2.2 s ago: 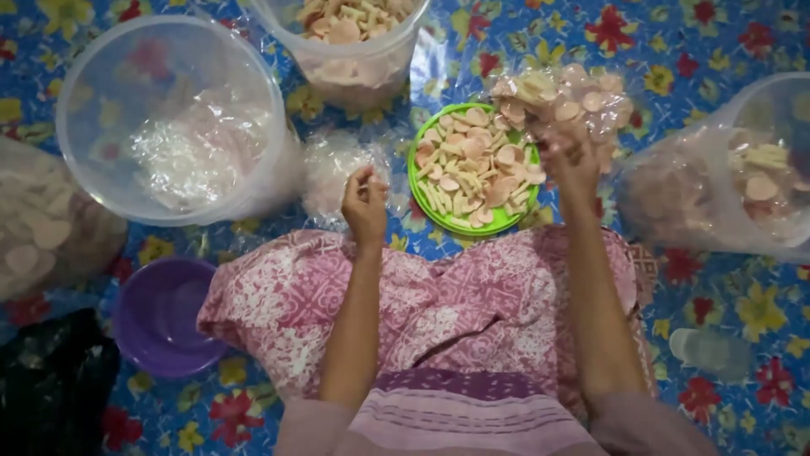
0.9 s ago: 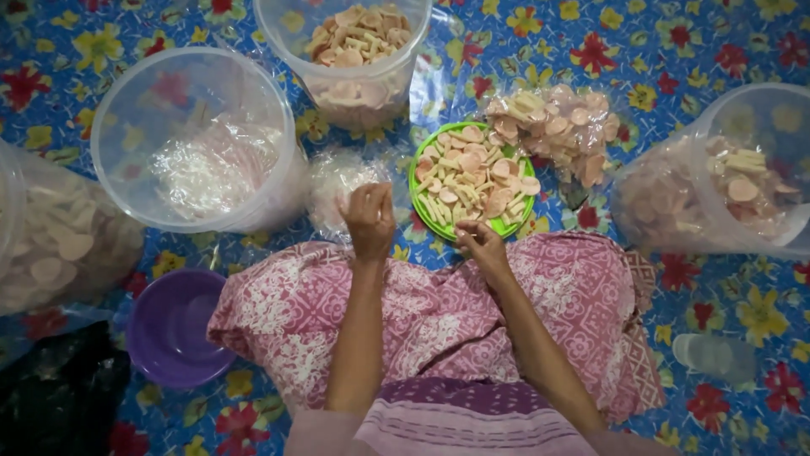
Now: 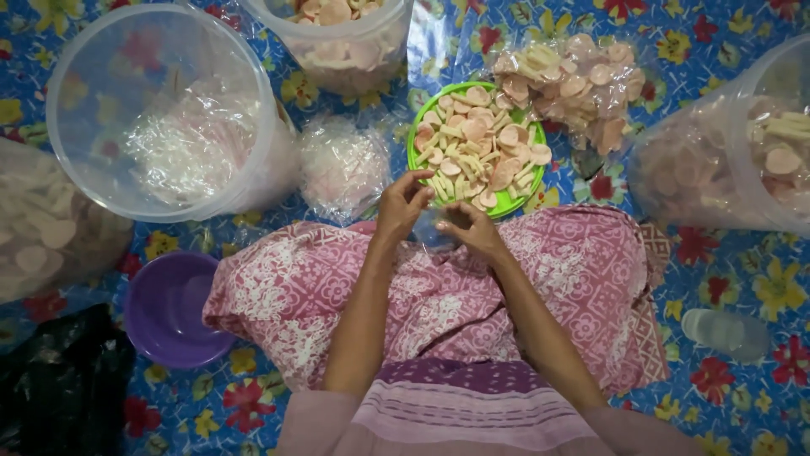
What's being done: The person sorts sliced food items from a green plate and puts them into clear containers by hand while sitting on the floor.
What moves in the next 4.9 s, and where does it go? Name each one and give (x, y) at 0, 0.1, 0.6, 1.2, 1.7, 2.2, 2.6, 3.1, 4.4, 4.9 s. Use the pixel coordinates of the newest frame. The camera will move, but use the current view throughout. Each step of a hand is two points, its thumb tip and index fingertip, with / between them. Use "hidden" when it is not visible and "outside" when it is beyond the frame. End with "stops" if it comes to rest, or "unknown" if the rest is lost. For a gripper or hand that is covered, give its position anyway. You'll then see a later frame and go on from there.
small clear plastic bag: (433, 228) (432, 230) (446, 222) (442, 223) (438, 215) (444, 230) (447, 222) (444, 230) (443, 204) (448, 210)
left hand: (431, 190)/(431, 173) (434, 196)/(434, 176) (448, 206)/(443, 190) (436, 197)/(434, 201) (411, 180)/(406, 165) (453, 211)/(449, 205) (443, 202)/(437, 202) (449, 210)/(444, 210) (435, 190)/(430, 178) (440, 195)/(436, 181)
right hand: (437, 230)/(442, 213) (439, 230)/(442, 211) (463, 206)/(463, 198) (463, 201)/(465, 202) (464, 203)/(462, 199) (451, 214)/(452, 209) (458, 206)/(464, 200) (466, 222)/(456, 212) (484, 179)/(485, 164) (476, 194)/(474, 184)

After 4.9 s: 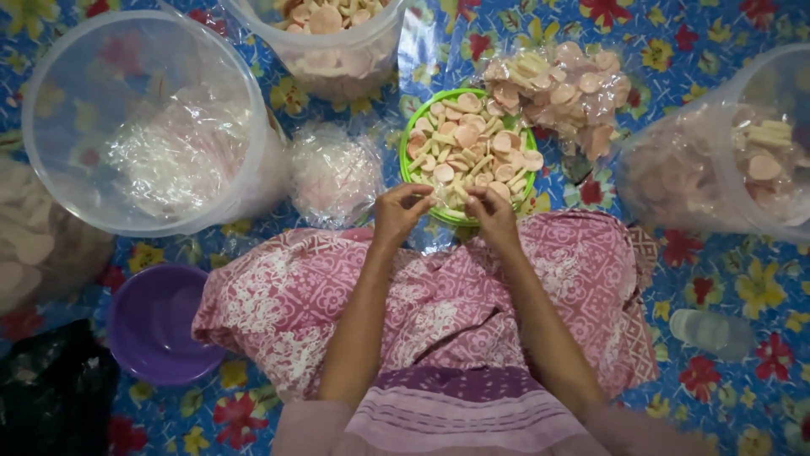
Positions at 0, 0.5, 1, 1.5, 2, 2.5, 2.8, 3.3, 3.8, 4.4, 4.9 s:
small clear plastic bag: (440, 215) (441, 222) (439, 228) (439, 219) (428, 204) (426, 205) (431, 205) (434, 212) (435, 221) (438, 223) (441, 214)
pale cracker sticks: (456, 193) (449, 201) (445, 212) hidden hidden hidden hidden hidden hidden hidden hidden
small pink cracker pieces: hidden hidden hidden hidden hidden hidden (437, 186) (449, 197) (441, 207) hidden hidden
left hand: (433, 201)/(429, 187) (435, 206)/(432, 193) (444, 219)/(442, 202) (435, 205)/(432, 191) (422, 189)/(414, 175) (423, 190)/(416, 176) (425, 191)/(420, 177) (426, 199)/(424, 184) (434, 213)/(435, 195) (444, 220)/(446, 196) (433, 207)/(435, 187)
right hand: (468, 199)/(466, 189) (466, 204)/(460, 197) (456, 208)/(456, 201) (526, 153)/(538, 132) (484, 151)/(481, 134) (445, 177)/(447, 170) (449, 187)/(452, 168) (461, 196)/(459, 184) (451, 208)/(452, 197) (451, 207)/(455, 202) (478, 185)/(479, 172)

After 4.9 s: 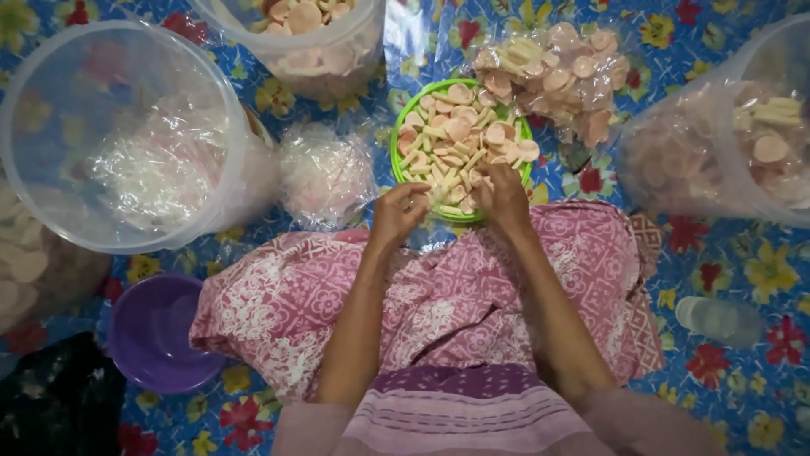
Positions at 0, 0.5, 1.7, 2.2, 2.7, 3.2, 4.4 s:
small pink cracker slice: hidden (468, 182) (457, 200) (441, 203) (438, 204) (442, 203) hidden
left hand: (430, 208)/(431, 188) (431, 209)/(431, 191) (436, 213)/(436, 197) (440, 211)/(435, 192) (440, 214)/(429, 162) (435, 213)/(423, 173) (427, 199)/(425, 197)
right hand: (476, 184)/(476, 170) (469, 187)/(474, 174) (456, 209)/(463, 193) (451, 205)/(453, 193) (442, 211)/(454, 187) (451, 207)/(460, 187) (439, 209)/(446, 186)

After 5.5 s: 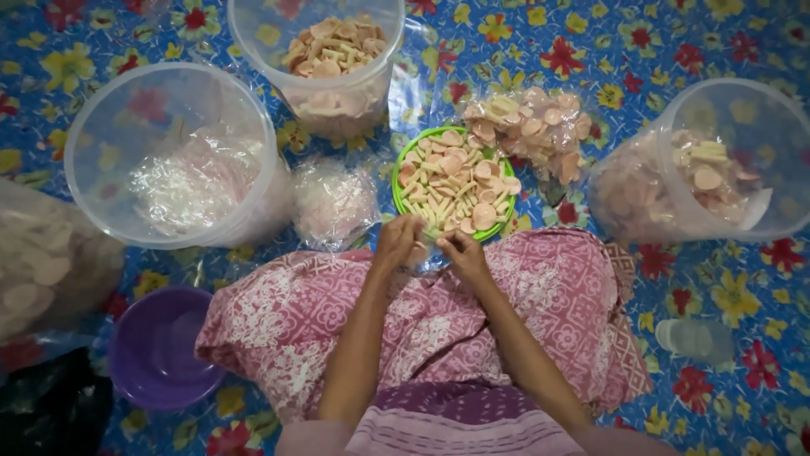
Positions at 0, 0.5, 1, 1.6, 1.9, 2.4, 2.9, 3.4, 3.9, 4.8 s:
small clear plastic bag: (425, 250) (546, 140) hidden hidden hidden hidden hidden hidden hidden hidden
small clear plastic bag: hidden hidden (395, 249) (420, 252) (427, 253) (424, 255) (425, 245) (433, 252) (432, 254) (433, 245)
left hand: (418, 219)/(423, 228) (389, 215)/(391, 208) (391, 240)/(388, 233) (417, 264)/(407, 256) (426, 261)/(417, 250) (414, 239)/(416, 233) (411, 229)/(410, 219) (426, 239)/(420, 240) (429, 239)/(422, 235) (426, 245)/(422, 226)
right hand: (437, 242)/(438, 241) (543, 129)/(549, 118) (447, 233)/(444, 226) (438, 246)/(438, 230) (444, 241)/(443, 236) (436, 248)/(436, 242) (442, 241)/(444, 237) (438, 240)/(443, 237) (447, 252)/(438, 243) (471, 241)/(465, 227)

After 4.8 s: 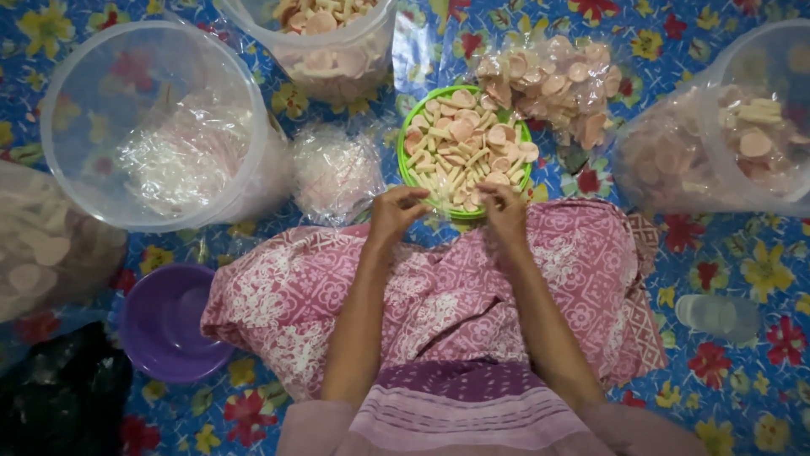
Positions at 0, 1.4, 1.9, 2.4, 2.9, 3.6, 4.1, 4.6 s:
small clear plastic bag: (440, 212) (446, 216) (442, 217) (437, 222) (433, 223) (431, 225) stops
round pink cracker: (497, 182) (458, 206) (445, 205) (437, 215) (427, 224) (429, 229) (424, 229) (422, 230)
left hand: (432, 212)/(428, 192) (440, 220)/(440, 198) (443, 219)/(436, 179) (428, 205)/(426, 204) (433, 201)/(431, 197) (433, 207)/(431, 205) (425, 198)/(424, 205) (419, 194)/(422, 208)
right hand: (480, 207)/(474, 192) (455, 212)/(468, 198) (453, 220)/(457, 190) (454, 217)/(451, 205) (439, 227)/(439, 215) (439, 225)/(445, 218) (443, 222)/(445, 222) (442, 223)/(444, 225)

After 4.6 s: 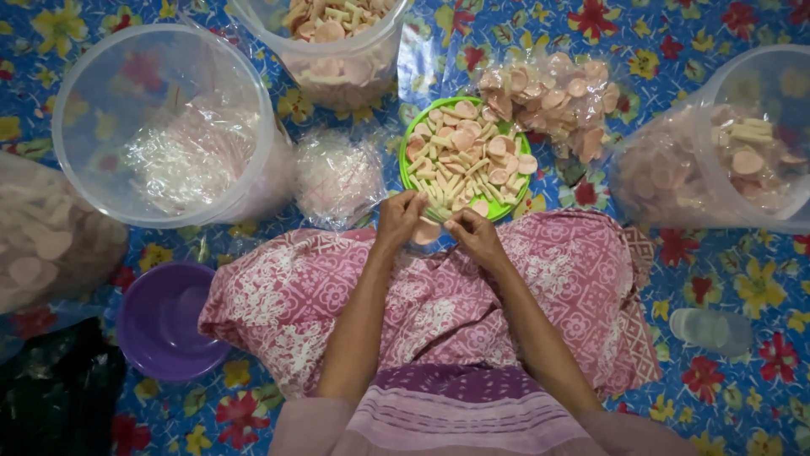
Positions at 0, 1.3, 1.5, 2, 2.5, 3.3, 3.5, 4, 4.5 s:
small clear plastic bag: (429, 228) (541, 91) (541, 91) (541, 91) (541, 91) hidden hidden hidden hidden
small clear plastic bag: hidden hidden hidden (316, 166) (409, 199) (428, 216) (430, 220) (439, 219) (433, 209)
round pink cracker: (425, 232) (540, 91) (540, 91) (540, 91) (540, 91) hidden hidden hidden hidden
left hand: (424, 196)/(426, 210) (374, 206)/(361, 190) (365, 199)/(357, 188) (320, 182)/(319, 170) (395, 196)/(384, 180) (424, 218)/(421, 201) (418, 212)/(419, 199) (366, 187)/(320, 163) (431, 213)/(418, 182)
right hand: (445, 225)/(447, 227) (455, 211)/(457, 200) (454, 214)/(453, 205) (453, 214)/(452, 204) (443, 215)/(440, 202) (424, 227)/(431, 227) (437, 224)/(441, 225) (453, 207)/(464, 214) (449, 207)/(451, 210)

